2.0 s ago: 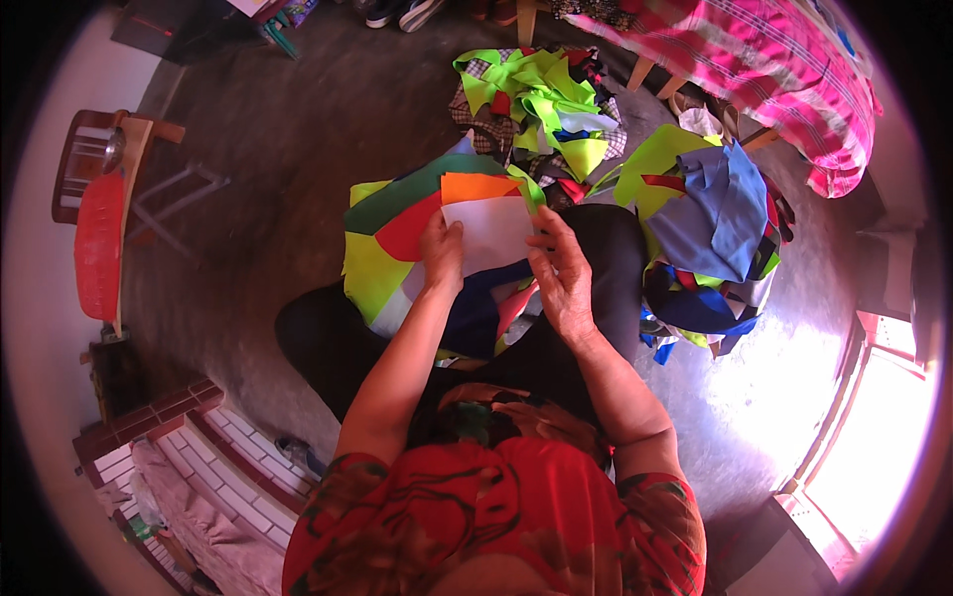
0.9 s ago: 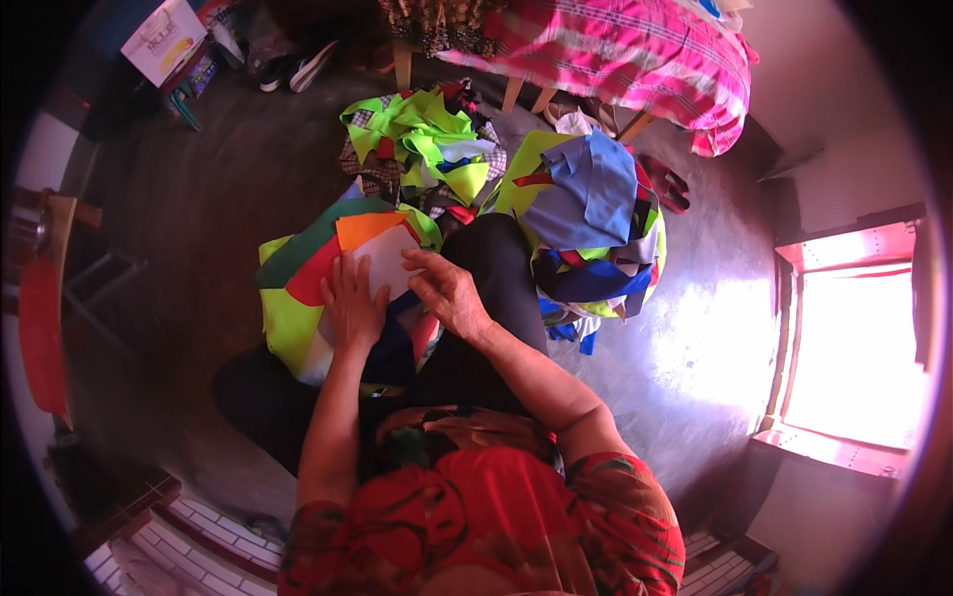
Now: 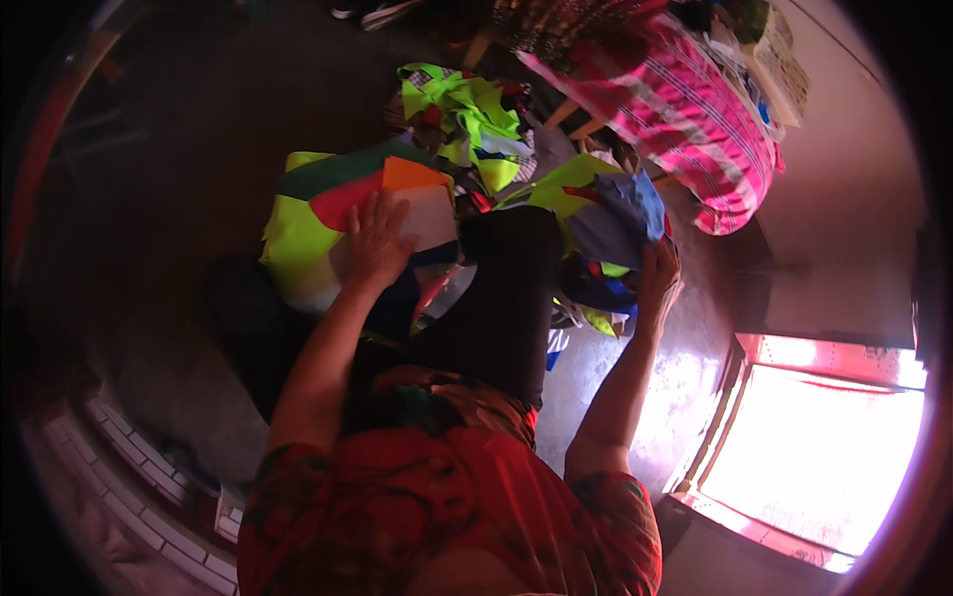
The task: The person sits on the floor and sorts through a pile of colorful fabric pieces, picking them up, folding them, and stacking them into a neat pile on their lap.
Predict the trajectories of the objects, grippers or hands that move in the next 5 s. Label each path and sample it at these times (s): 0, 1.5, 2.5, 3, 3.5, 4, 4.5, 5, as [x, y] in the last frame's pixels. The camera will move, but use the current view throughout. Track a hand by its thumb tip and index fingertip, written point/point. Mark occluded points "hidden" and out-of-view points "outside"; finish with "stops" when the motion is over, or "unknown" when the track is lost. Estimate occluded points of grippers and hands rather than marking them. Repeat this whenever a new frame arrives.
light blue cloth: [622, 218] [460, 322] [464, 317] [473, 318] stops
red curved fabric piece: hidden [626, 238] [414, 157] [335, 235] [333, 262] [338, 268] [349, 262] [352, 259]
left hand: [411, 238]/[404, 201] [518, 216]/[509, 179] [402, 136]/[397, 117] [288, 235]/[277, 218] [285, 258]/[276, 258] [296, 286]/[280, 271] [342, 255]/[337, 247] [341, 251]/[335, 242]
right hand: [650, 248]/[656, 239] [464, 263]/[458, 250] [473, 267]/[458, 257] [480, 265]/[464, 255] [482, 265]/[465, 255] [487, 268]/[464, 254] [481, 266]/[465, 257] [479, 265]/[464, 255]

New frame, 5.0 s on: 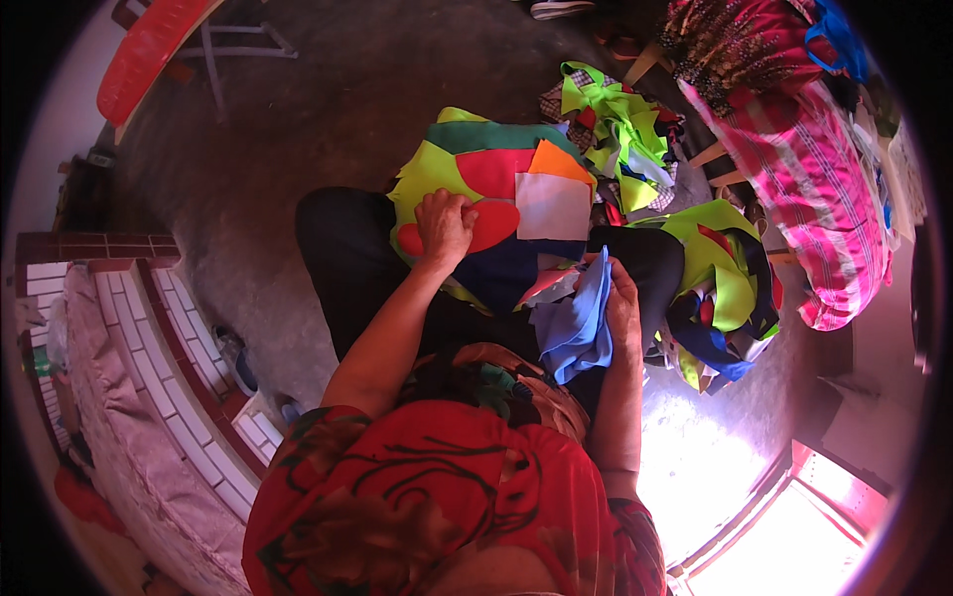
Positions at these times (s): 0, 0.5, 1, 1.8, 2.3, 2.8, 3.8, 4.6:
light blue cloth: [575, 322] [574, 319] [574, 320] [572, 318] [569, 319] [563, 318] [562, 348] [575, 321]
neon green triangular fabric piece: [733, 295] [733, 295] [733, 295] [733, 295] [733, 295] [733, 295] [741, 298] [600, 145]
left hand: [470, 214]/[468, 203] [472, 213]/[468, 208] [472, 214]/[469, 209] [465, 203]/[465, 190] [475, 212]/[480, 199] [607, 229]/[613, 213] [724, 295]/[725, 292] [567, 91]/[591, 90]
right hand: [601, 270]/[589, 256] [603, 269]/[589, 256] [603, 269]/[589, 255] [592, 267]/[580, 256] [584, 262]/[570, 253] [578, 261]/[568, 256] [569, 277]/[570, 260] [595, 273]/[588, 266]

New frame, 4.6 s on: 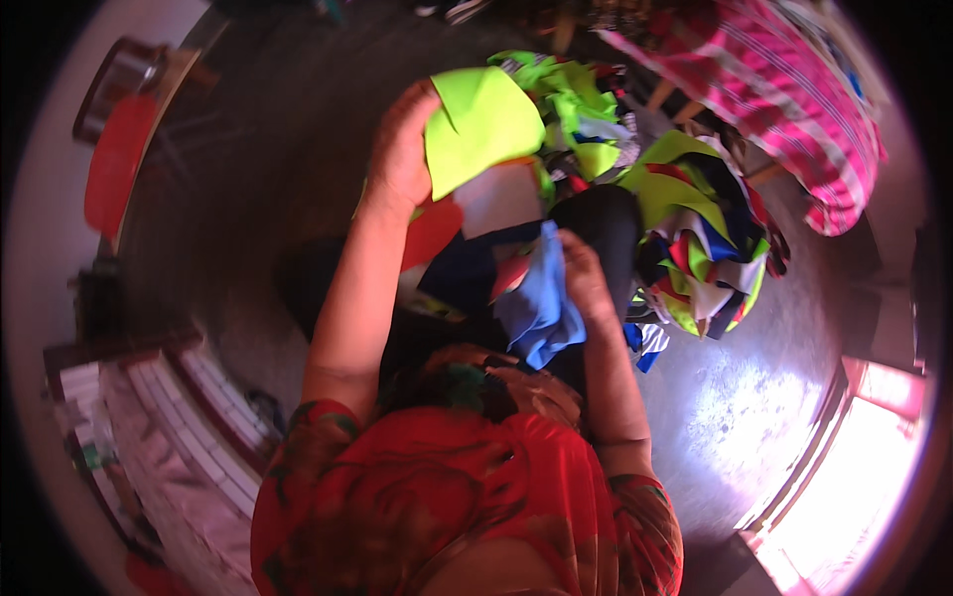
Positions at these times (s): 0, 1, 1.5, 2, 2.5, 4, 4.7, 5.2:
light blue cloth: [541, 301] [575, 298] [571, 297] [568, 295] [566, 293] [555, 293] [574, 317] [567, 316]
neon green triangular fabric piece: [479, 127] [486, 250] [503, 237] [504, 236] [498, 243] [506, 240] [498, 235] [498, 235]
left hand: [431, 93]/[457, 81] [480, 246]/[484, 229] [493, 242]/[492, 227] [474, 228]/[478, 228] [479, 248]/[461, 228] [489, 264]/[486, 236] [553, 339]/[571, 283] [541, 338]/[552, 295]
right hand: [547, 248]/[538, 244] [621, 249]/[603, 225] [617, 252]/[595, 226] [613, 246]/[589, 224] [610, 239]/[587, 223] [569, 236]/[558, 231] [609, 291]/[612, 281] [650, 355]/[636, 349]

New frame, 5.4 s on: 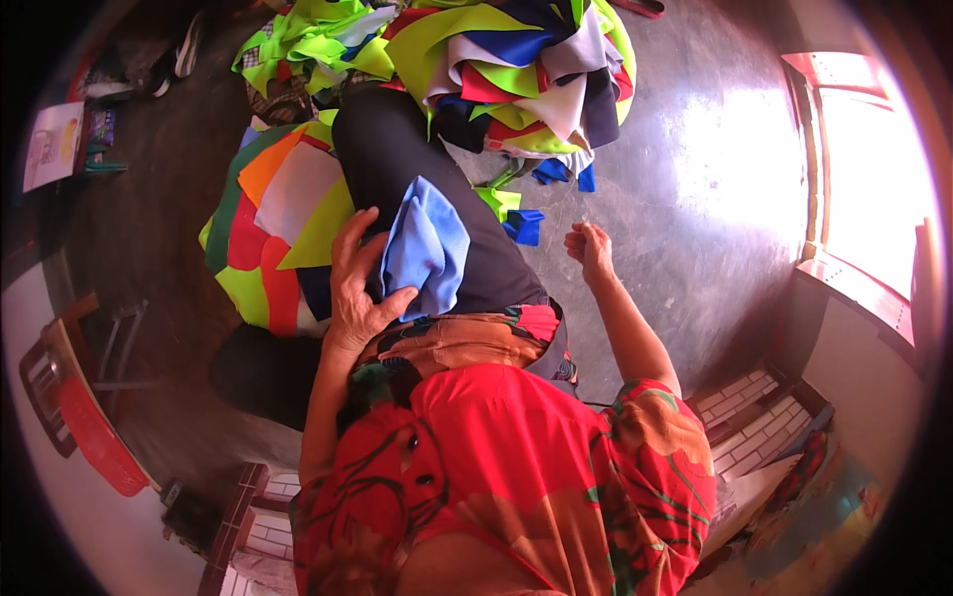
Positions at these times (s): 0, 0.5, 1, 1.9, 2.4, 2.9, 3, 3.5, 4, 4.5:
light blue cloth: [426, 250] [444, 231] [441, 229] [417, 242] [424, 238] [429, 232] [427, 234] [432, 233] [418, 247] [419, 245]
bunch of neon green fabric scraps: [497, 204] [497, 204] [476, 202] [491, 211] [500, 216] [476, 201] [471, 198] [450, 186] [455, 192] [460, 200]
left hand: [418, 290]/[389, 235] [455, 264]/[443, 202] [452, 248]/[451, 207] [429, 266]/[432, 226] [428, 262]/[427, 223] [434, 257]/[430, 219] [434, 257]/[431, 220] [441, 250]/[438, 213] [437, 267]/[434, 225] [431, 270]/[431, 228]
right hand: [582, 222]/[570, 227] [508, 236]/[508, 228] [478, 229]/[477, 211] [476, 224]/[476, 209] [509, 245]/[515, 232] [509, 255]/[509, 246] [507, 251]/[507, 242] [490, 234]/[488, 222] [491, 242]/[487, 227] [476, 251]/[473, 234]

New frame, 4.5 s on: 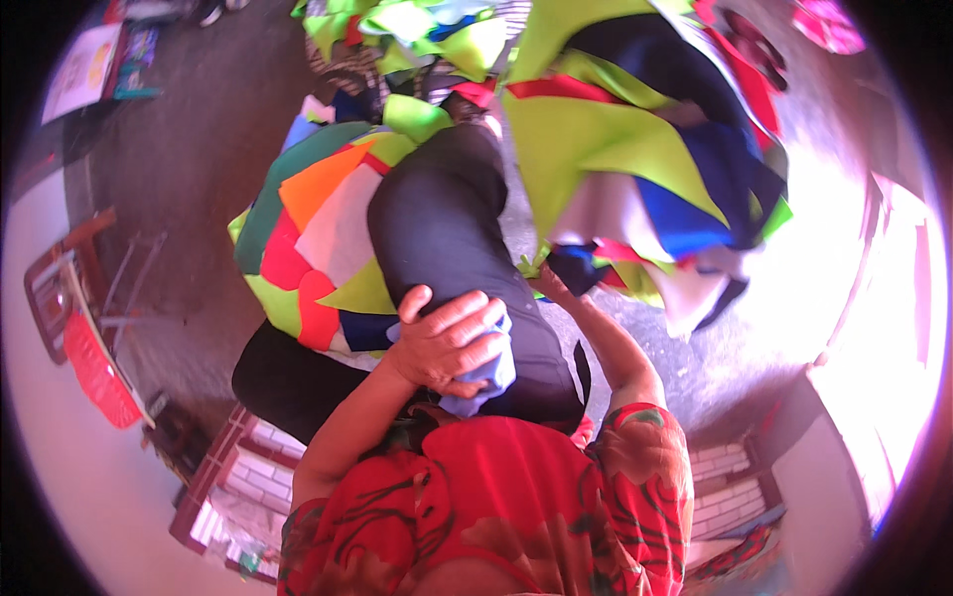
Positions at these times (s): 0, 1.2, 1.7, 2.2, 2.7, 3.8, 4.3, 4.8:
light blue cloth: [485, 364] [459, 416] [447, 404] [433, 429] [417, 422] stops
bunch of neon green fabric scraps: [530, 268] [496, 541] [524, 325] [294, 354] [283, 362] [293, 385] [297, 444] [295, 449]
royal blue fabric piece: hidden hidden [375, 546] [283, 529] [273, 546] [242, 552] [252, 547] [252, 545]
left hand: [489, 380]/[500, 334] [490, 366]/[451, 322] [448, 359]/[424, 320] [454, 394]/[453, 357] [347, 373]/[331, 350] [298, 389]/[293, 393] [307, 378]/[310, 367] [321, 372]/[316, 363]
right hand: [523, 284]/[524, 263] [599, 372]/[609, 347] [520, 382]/[523, 385] [328, 293]/[302, 250] [323, 294]/[301, 268] [317, 312]/[282, 286] [307, 355]/[306, 345] [306, 375]/[312, 348]

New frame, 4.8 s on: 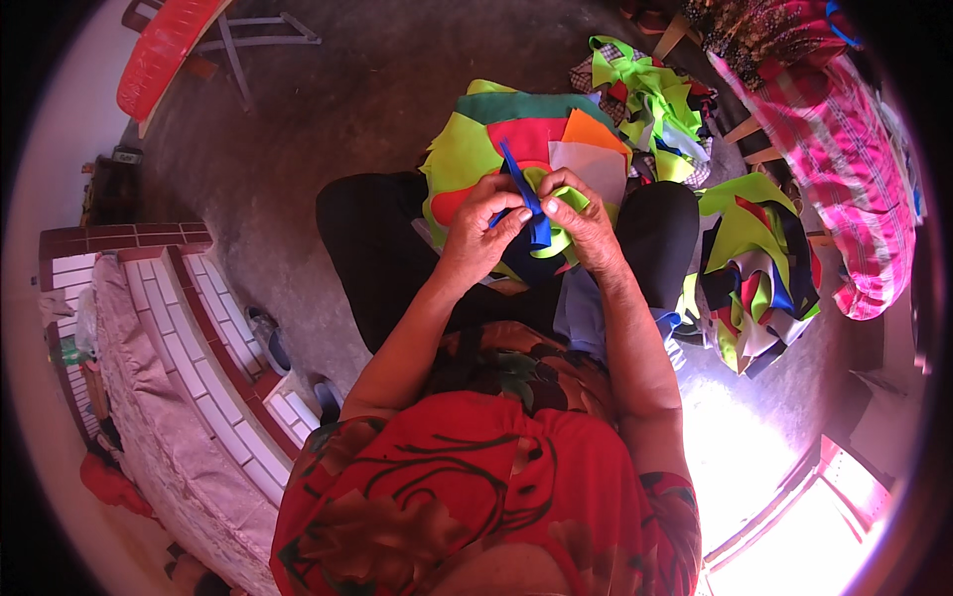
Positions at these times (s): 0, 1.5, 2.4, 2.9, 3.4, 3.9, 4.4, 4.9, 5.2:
bunch of neon green fabric scraps: [557, 218] [584, 229] [621, 218] [614, 221] [579, 247] [563, 242] [567, 200] [558, 199] [573, 195]
royal blue fabric piece: [526, 201] [455, 178] [509, 225] [511, 223] [503, 231] stops
royal blue fabric piece: [538, 226] [559, 179] [613, 169] [604, 172] [561, 198] [523, 208] [409, 98] [483, 139] [482, 142]
left hand: [530, 216]/[528, 209] [395, 186]/[408, 173] [505, 249]/[508, 235] [498, 253]/[508, 238] [520, 213]/[531, 198] [497, 209]/[508, 191] [426, 108]/[420, 95] [480, 186]/[480, 169] [490, 188]/[485, 182]
right hand: [546, 201]/[543, 196] [612, 164]/[597, 163] [656, 165]/[633, 150] [643, 163]/[626, 151] [595, 172]/[577, 173] [573, 174]/[564, 181] [590, 167]/[579, 177] [587, 169]/[574, 176] [615, 166]/[598, 168]

